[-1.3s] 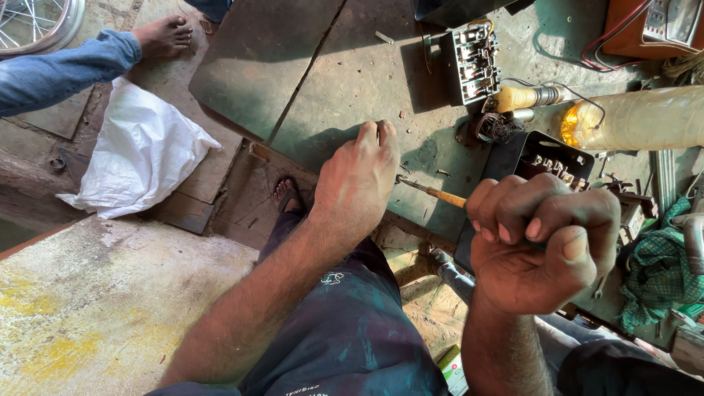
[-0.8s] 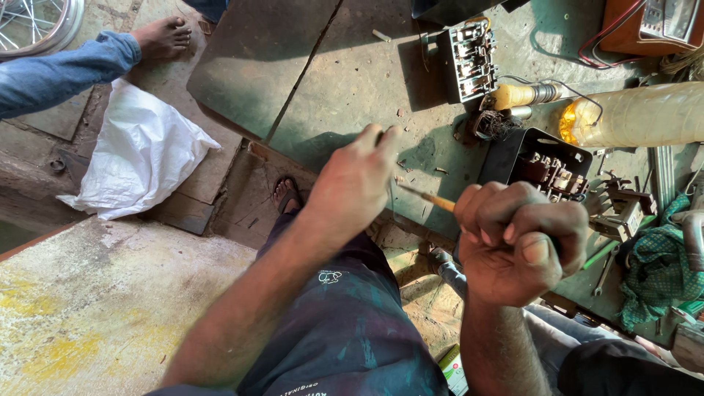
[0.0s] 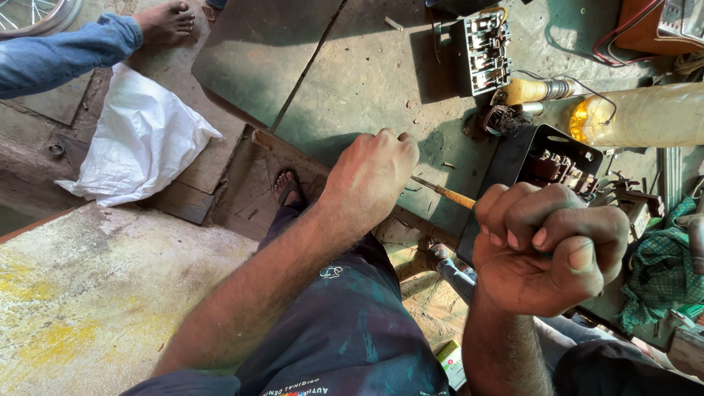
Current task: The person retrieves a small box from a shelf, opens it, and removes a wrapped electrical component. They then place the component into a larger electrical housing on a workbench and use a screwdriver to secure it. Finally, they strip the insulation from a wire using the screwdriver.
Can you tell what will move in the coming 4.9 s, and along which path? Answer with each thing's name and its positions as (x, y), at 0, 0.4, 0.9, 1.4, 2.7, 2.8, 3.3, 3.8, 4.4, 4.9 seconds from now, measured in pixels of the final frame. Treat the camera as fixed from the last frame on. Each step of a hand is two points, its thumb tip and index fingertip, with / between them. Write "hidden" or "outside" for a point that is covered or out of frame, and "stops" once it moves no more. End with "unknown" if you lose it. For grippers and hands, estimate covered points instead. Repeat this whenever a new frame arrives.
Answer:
green-handled screwdriver with yellow shaft: (468, 204) (466, 204) (468, 207) (463, 214) (463, 214) (466, 212) (471, 211) (478, 223) (536, 247) (439, 190)
small electrical component with bent black wire: (409, 181) (411, 183) (411, 183) (403, 174) (422, 196) (421, 194) (416, 188) (410, 185) (406, 152) (420, 162)
left hand: (398, 160)/(393, 159) (391, 162)/(390, 159) (392, 161)/(390, 158) (399, 157)/(397, 154) (412, 189)/(410, 171) (412, 185)/(410, 171) (404, 175)/(398, 171) (400, 173)/(399, 168) (387, 152)/(401, 141) (407, 166)/(424, 144)
right hand: (584, 240)/(555, 231) (580, 238)/(552, 229) (588, 246)/(554, 236) (584, 281)/(535, 261) (489, 267)/(512, 274) (503, 270)/(527, 267) (532, 287)/(542, 280) (541, 287)/(543, 271) (584, 270)/(596, 242) (412, 179)/(410, 171)

